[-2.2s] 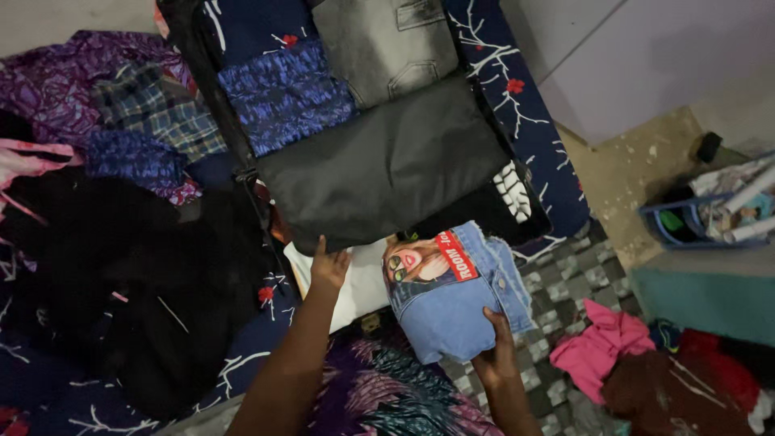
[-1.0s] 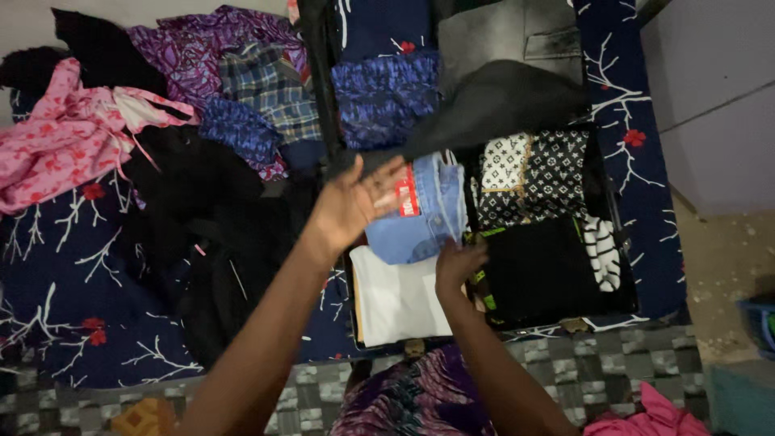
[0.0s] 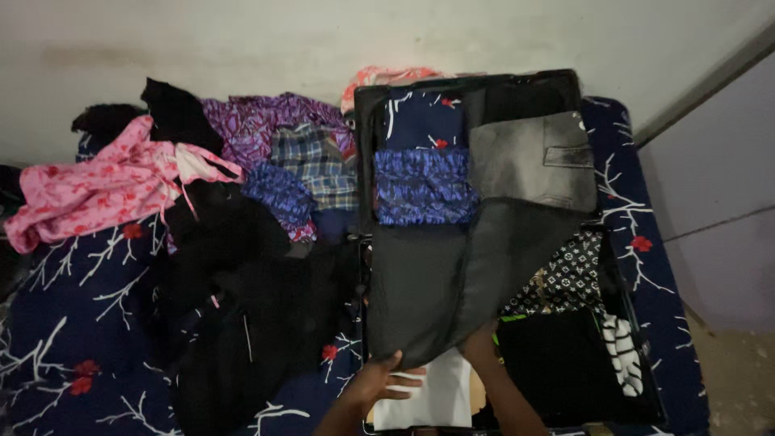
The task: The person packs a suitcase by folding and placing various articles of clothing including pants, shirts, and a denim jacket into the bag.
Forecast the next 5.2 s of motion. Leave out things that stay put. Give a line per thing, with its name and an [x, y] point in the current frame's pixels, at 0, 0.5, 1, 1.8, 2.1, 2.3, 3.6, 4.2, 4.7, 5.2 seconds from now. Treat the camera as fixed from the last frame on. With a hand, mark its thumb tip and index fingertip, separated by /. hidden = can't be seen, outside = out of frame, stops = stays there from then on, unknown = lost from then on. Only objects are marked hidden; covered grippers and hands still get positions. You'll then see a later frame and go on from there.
black pants: [260, 333] [260, 333] [260, 333] [260, 333] [260, 333] [260, 333] [260, 333] [225, 353] [191, 342] [174, 412]
left hand: [392, 348]/[415, 362] [319, 372]/[330, 368] [218, 349]/[263, 333] [94, 424]/[169, 396] [13, 432]/[89, 408] outside [134, 383]/[150, 357] [114, 398]/[132, 383] [143, 374]/[158, 367] [104, 356]/[134, 308]
right hand: [447, 320]/[458, 295] [417, 424]/[420, 399] [335, 394]/[303, 387] outside outside outside [215, 400]/[253, 382] [267, 365]/[285, 371] [141, 396]/[161, 385] outside

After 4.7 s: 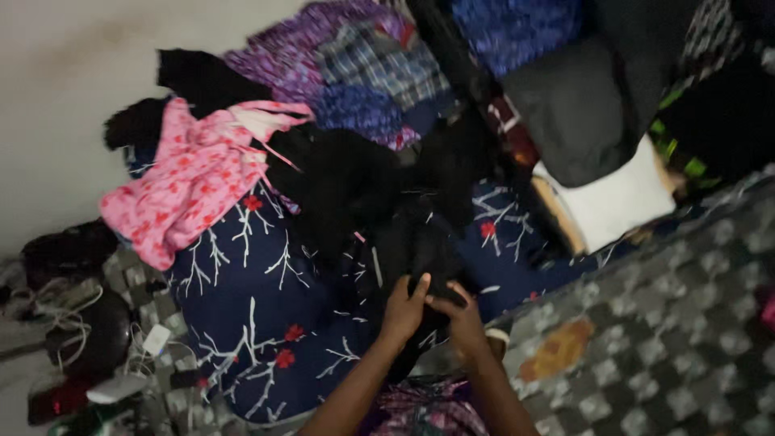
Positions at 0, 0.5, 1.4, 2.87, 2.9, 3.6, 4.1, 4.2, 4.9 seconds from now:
black pants: [424, 248] [578, 299] outside [565, 410] [557, 419] outside outside outside outside
left hand: [424, 280]/[415, 277] [549, 209]/[508, 172] outside unknown
right hand: [433, 298]/[435, 287] [698, 292]/[705, 260] unknown

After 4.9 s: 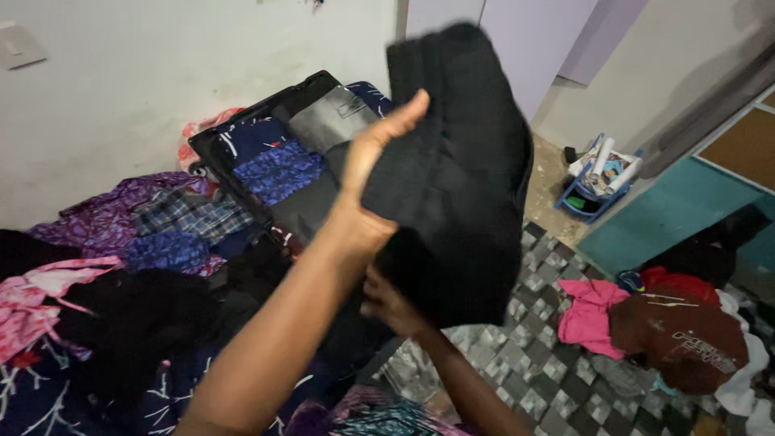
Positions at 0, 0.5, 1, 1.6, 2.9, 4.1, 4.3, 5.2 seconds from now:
black pants: [454, 200] [304, 249] [293, 280] [325, 247] [377, 220] [363, 174] [341, 183] [313, 195]
left hand: [414, 101]/[449, 108] [114, 214]/[140, 204] [80, 298]/[89, 285] [142, 293]/[137, 294] [273, 276]/[262, 280] [338, 169]/[317, 182] [334, 174]/[320, 172] [275, 198]/[302, 202]
right hand: [365, 308]/[369, 269] [457, 258]/[458, 251] [453, 231]/[450, 230] [474, 186]/[469, 188] [468, 184]/[479, 178] [385, 150]/[385, 144] [346, 175]/[338, 158] [318, 214]/[327, 183]

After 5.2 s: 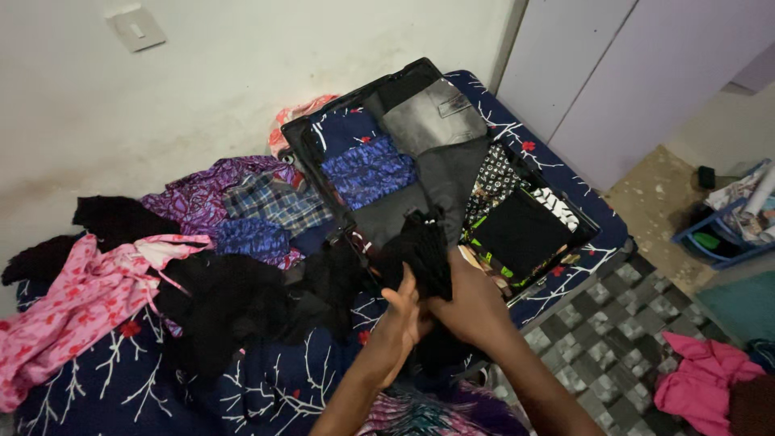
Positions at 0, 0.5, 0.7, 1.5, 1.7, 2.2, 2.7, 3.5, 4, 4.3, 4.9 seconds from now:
black pants: [424, 272] [445, 297] [479, 263] [492, 250] [491, 257] [497, 256] [507, 234] [524, 219] [525, 235] [520, 245] [520, 251]
left hand: [384, 290]/[405, 266] [389, 282]/[417, 276] [368, 286]/[394, 289] [444, 258]/[455, 270] [455, 282]/[453, 280] [470, 278]/[458, 280] [505, 248]/[485, 253] [554, 207]/[513, 205] [498, 237]/[479, 215] [485, 240]/[468, 232] [482, 250]/[462, 239]
right hand: [427, 300]/[441, 255] [458, 281]/[473, 244] [519, 230]/[547, 193] [454, 291]/[449, 269] [461, 302]/[451, 283] [494, 230]/[481, 240] [500, 233]/[483, 245] [592, 216]/[570, 225] [550, 229]/[556, 214] [550, 242]/[557, 223] [537, 242]/[546, 233]

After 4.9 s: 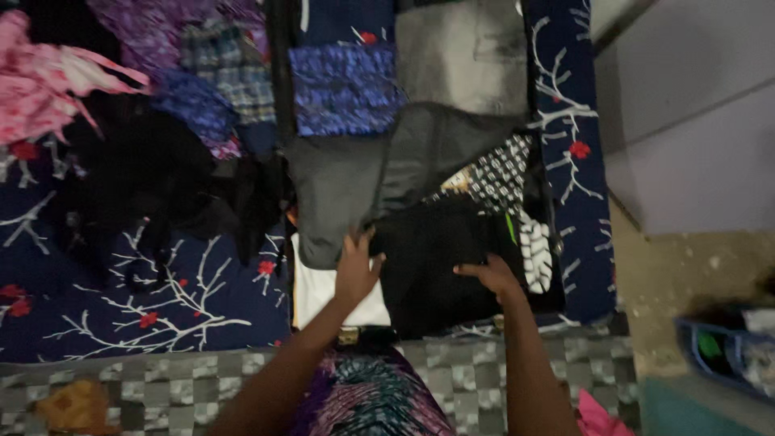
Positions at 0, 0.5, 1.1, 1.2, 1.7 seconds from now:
black pants: [436, 266] [385, 218] [275, 25] [283, 52] [274, 60]
left hand: [383, 255]/[371, 230] [324, 261]/[319, 251] [240, 242]/[250, 238] [237, 241]/[248, 239] [269, 224]/[279, 223]
right hand: [457, 270]/[486, 257] [404, 247]/[423, 204] [289, 46]/[256, 3] [297, 95]/[275, 57] [295, 163]/[300, 132]

